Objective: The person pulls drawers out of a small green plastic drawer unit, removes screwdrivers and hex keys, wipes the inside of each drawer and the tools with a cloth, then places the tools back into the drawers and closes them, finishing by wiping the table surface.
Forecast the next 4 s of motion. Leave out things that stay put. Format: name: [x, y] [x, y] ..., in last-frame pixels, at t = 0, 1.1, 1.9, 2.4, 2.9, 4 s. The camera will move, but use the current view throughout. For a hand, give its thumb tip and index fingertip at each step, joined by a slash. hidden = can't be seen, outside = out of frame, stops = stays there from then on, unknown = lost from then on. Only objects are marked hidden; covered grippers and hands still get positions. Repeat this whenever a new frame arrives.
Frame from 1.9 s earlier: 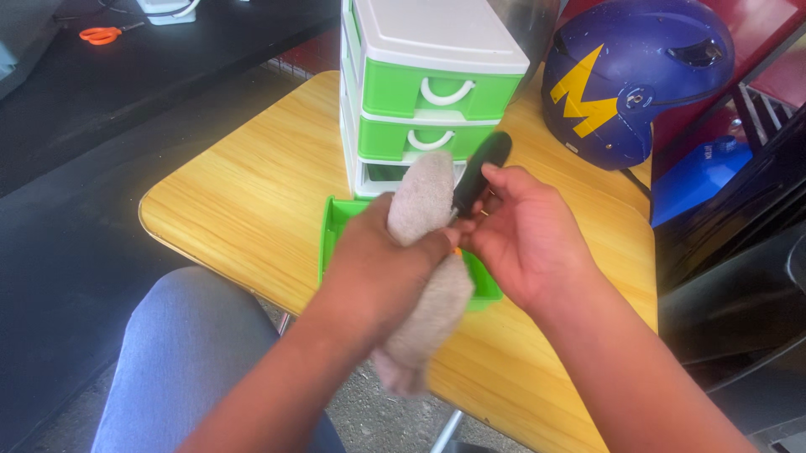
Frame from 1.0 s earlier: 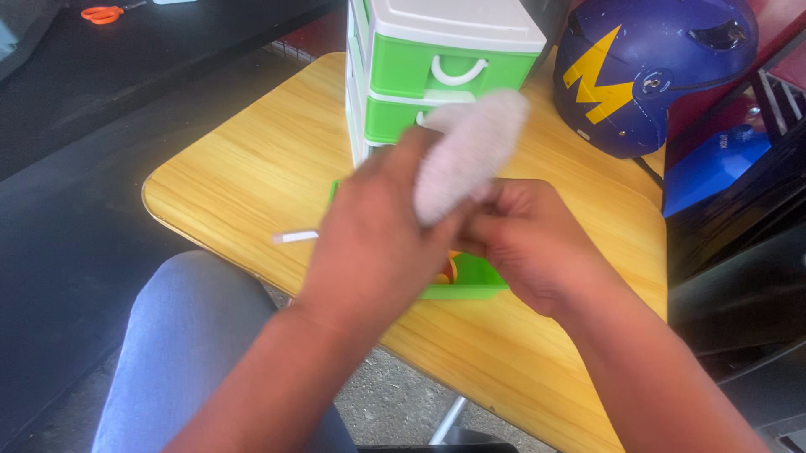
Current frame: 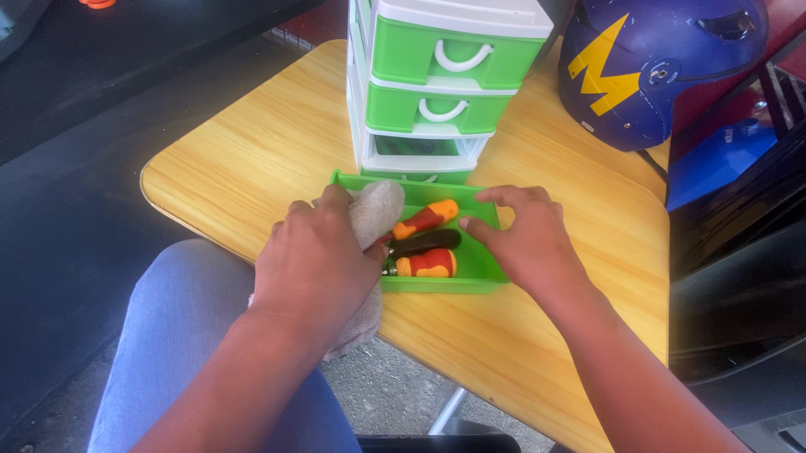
grey cloth: [363, 258] [324, 266] [325, 266] [329, 336] [335, 318] [392, 269]
green plastic drawer: [418, 237] [427, 246] [448, 293] [453, 313] [433, 240] [458, 206]
left hand: [379, 248]/[343, 202] [339, 208]/[328, 239] [359, 204]/[347, 239] [379, 296]/[378, 306] [368, 276]/[385, 284] [405, 215]/[402, 227]
right hand: [461, 221]/[477, 188] [504, 241]/[505, 227] [492, 223]/[484, 237] [486, 203]/[480, 208] [512, 176]/[483, 186] [531, 161]/[496, 176]

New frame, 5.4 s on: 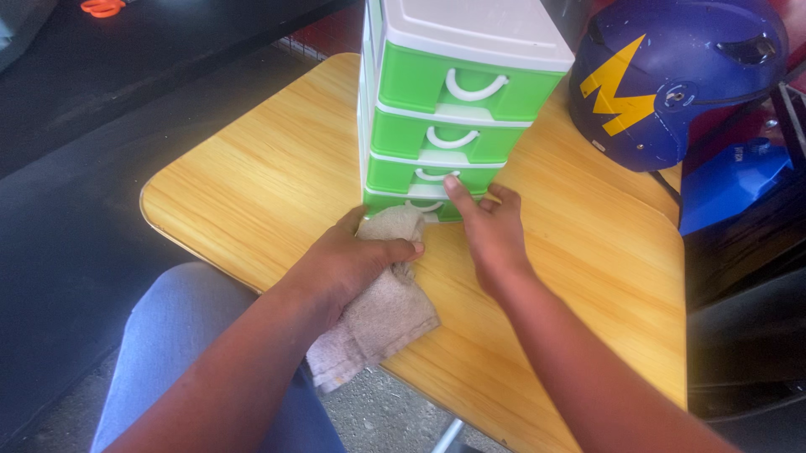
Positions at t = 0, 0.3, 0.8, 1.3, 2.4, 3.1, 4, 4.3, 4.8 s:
grey cloth: [378, 305] [376, 297] [367, 291] [347, 335] [333, 371] [353, 397] [334, 333] [351, 364] [324, 219]
green plastic drawer: [432, 177] [419, 147] stops
green plastic drawer: [422, 208] [422, 208] [422, 204] [436, 235] [430, 272] [438, 282] [406, 226] [415, 263] [415, 263]
bunch of metal wrenches and shafts: hidden hidden hidden [414, 276] [414, 276] [414, 276] [414, 276] [414, 276] [397, 266]
left hand: [423, 247]/[353, 204] [417, 249]/[355, 195] [409, 239]/[360, 194] [395, 282]/[379, 275] [386, 312]/[355, 310] [393, 326]/[377, 326] [373, 279]/[354, 280] [398, 305]/[355, 307] [368, 222]/[293, 151]
right hand: [452, 184]/[493, 191] [432, 224]/[453, 203] [448, 207]/[472, 195] [517, 210]/[511, 245] [455, 171]/[471, 202] [461, 148]/[478, 151] [452, 197]/[468, 168] [397, 261]/[421, 210] [386, 313]/[428, 238]

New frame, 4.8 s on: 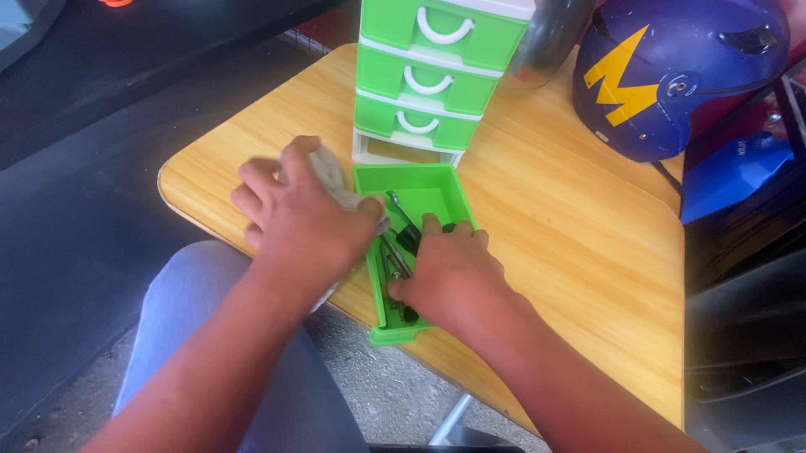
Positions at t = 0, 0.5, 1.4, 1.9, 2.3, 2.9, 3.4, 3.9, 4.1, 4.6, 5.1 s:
grey cloth: [330, 195] [292, 229] stops
black screwdriver handle: hidden hidden hidden hidden hidden hidden [413, 230] [494, 197] [525, 209] [496, 195] [470, 199]
bunch of metal wrenches and shafts: [397, 239] [397, 234] [401, 234] [392, 241] [389, 245] [405, 259] [424, 252] [484, 218] [521, 229] [489, 187] [480, 185]
left hand: [374, 207]/[305, 137] [386, 270]/[389, 242] [383, 267]/[384, 218] [376, 266]/[379, 220] [364, 265]/[367, 210] [373, 263]/[367, 213] [397, 227]/[390, 213] [441, 232]/[434, 208] [448, 253]/[444, 226] [472, 244]/[471, 226] [444, 230]/[444, 219]
right hand: [390, 297]/[434, 227] [393, 278]/[416, 212] [399, 264]/[405, 215] [387, 272]/[389, 219] [389, 268]/[382, 214] [378, 249]/[384, 198] [392, 230]/[382, 187] [469, 195]/[459, 149] [504, 209]/[488, 174] [478, 228]/[497, 174] [468, 200]/[482, 173]

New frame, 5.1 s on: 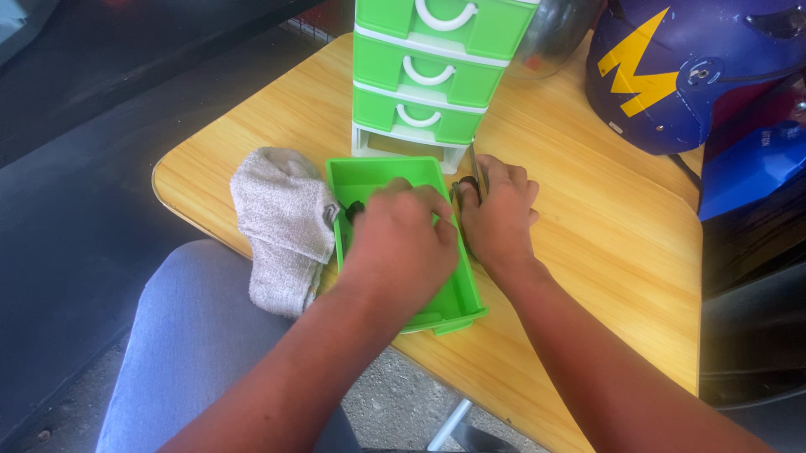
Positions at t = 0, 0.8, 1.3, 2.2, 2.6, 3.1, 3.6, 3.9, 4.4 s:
green plastic drawer: [402, 244] [402, 244] [402, 244] [420, 251] stops
black screwdriver handle: [466, 191] [484, 211] stops
bunch of metal wrenches and shafts: [479, 176] [496, 200] stops
small black tool attachments: [355, 213] [355, 213] [355, 213] [385, 255] [392, 245] [414, 236] [418, 273] [412, 286] [406, 279]
left hand: [441, 223]/[441, 212] [418, 275]/[414, 282] [357, 240]/[360, 208] [364, 234]/[371, 221] [374, 237]/[376, 221] [371, 237]/[375, 218] [369, 242]/[376, 219] [365, 237]/[375, 214] [367, 247]/[373, 215]
right hand: [467, 191]/[481, 163] [434, 238]/[427, 212] [403, 242]/[405, 194] [368, 263]/[381, 226] [390, 261]/[389, 247] [409, 258]/[411, 255] [385, 306]/[407, 308] [394, 327]/[392, 318] [389, 324]/[383, 297]

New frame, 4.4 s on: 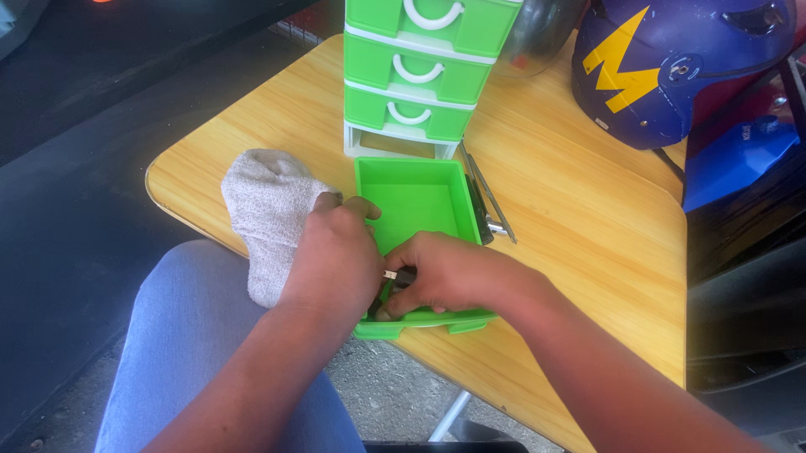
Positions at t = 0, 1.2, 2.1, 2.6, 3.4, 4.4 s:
grey cloth: [267, 216] [267, 216] [291, 209] [286, 223] [428, 212] [470, 218]
green plastic drawer: [417, 245] [417, 250] [417, 250] [421, 246] [413, 235] [443, 206]
small black tool attachments: [401, 277] [513, 198] [505, 199] stops
left hand: [361, 247]/[367, 216] [455, 268]/[461, 243] [323, 198]/[289, 151] [300, 214]/[247, 158] [418, 252]/[400, 215] [455, 243]/[444, 221]
right hand: [385, 323]/[378, 297] [496, 204]/[513, 191] [483, 216]/[494, 177] [459, 239]/[472, 214] [457, 215]/[454, 182] [491, 169]/[483, 147]

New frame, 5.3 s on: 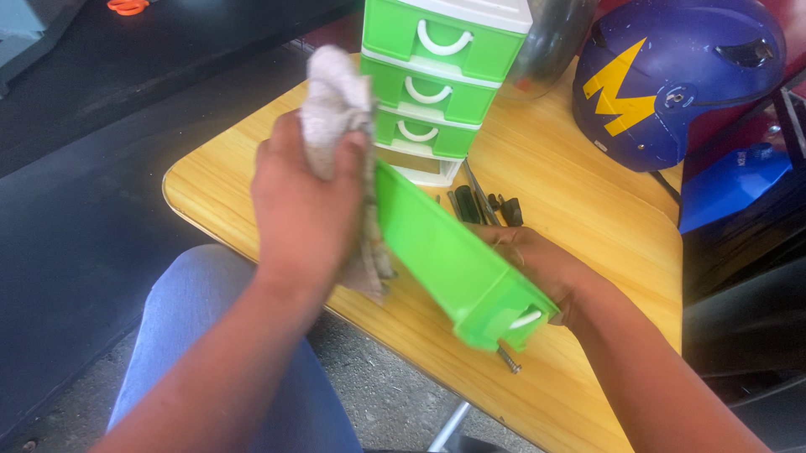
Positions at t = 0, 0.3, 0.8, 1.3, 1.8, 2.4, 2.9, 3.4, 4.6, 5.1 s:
grey cloth: [346, 157] [288, 191] [290, 215] [332, 173] [404, 198] [365, 156] [344, 168] [379, 169] [309, 153] [380, 186]
green plastic drawer: [451, 262] [435, 239] [398, 186] [362, 238] stops
black screwdriver handle: hidden hidden hidden hidden [466, 213] [402, 199] [391, 220] hidden hidden hidden
silver screw: [508, 357] [508, 357] [508, 357] [508, 357] [508, 357] [508, 357] [508, 357] [508, 357] [376, 209] hidden
left hand: [350, 138]/[317, 117] [277, 147]/[277, 154] [263, 163]/[272, 188] [338, 174]/[306, 135] [411, 199]/[382, 160] [375, 152]/[337, 126] [355, 138]/[315, 108] [391, 169]/[356, 136] [316, 116]/[279, 94] [393, 173]/[358, 140]
right hand: [463, 255]/[437, 240] [465, 233]/[437, 225] [416, 199]/[401, 191] [429, 196]/[437, 199] [468, 240]/[482, 208] [410, 214]/[386, 205] [395, 211]/[378, 229] [405, 333]/[446, 288] [383, 225]/[379, 221] [428, 216]/[432, 207]

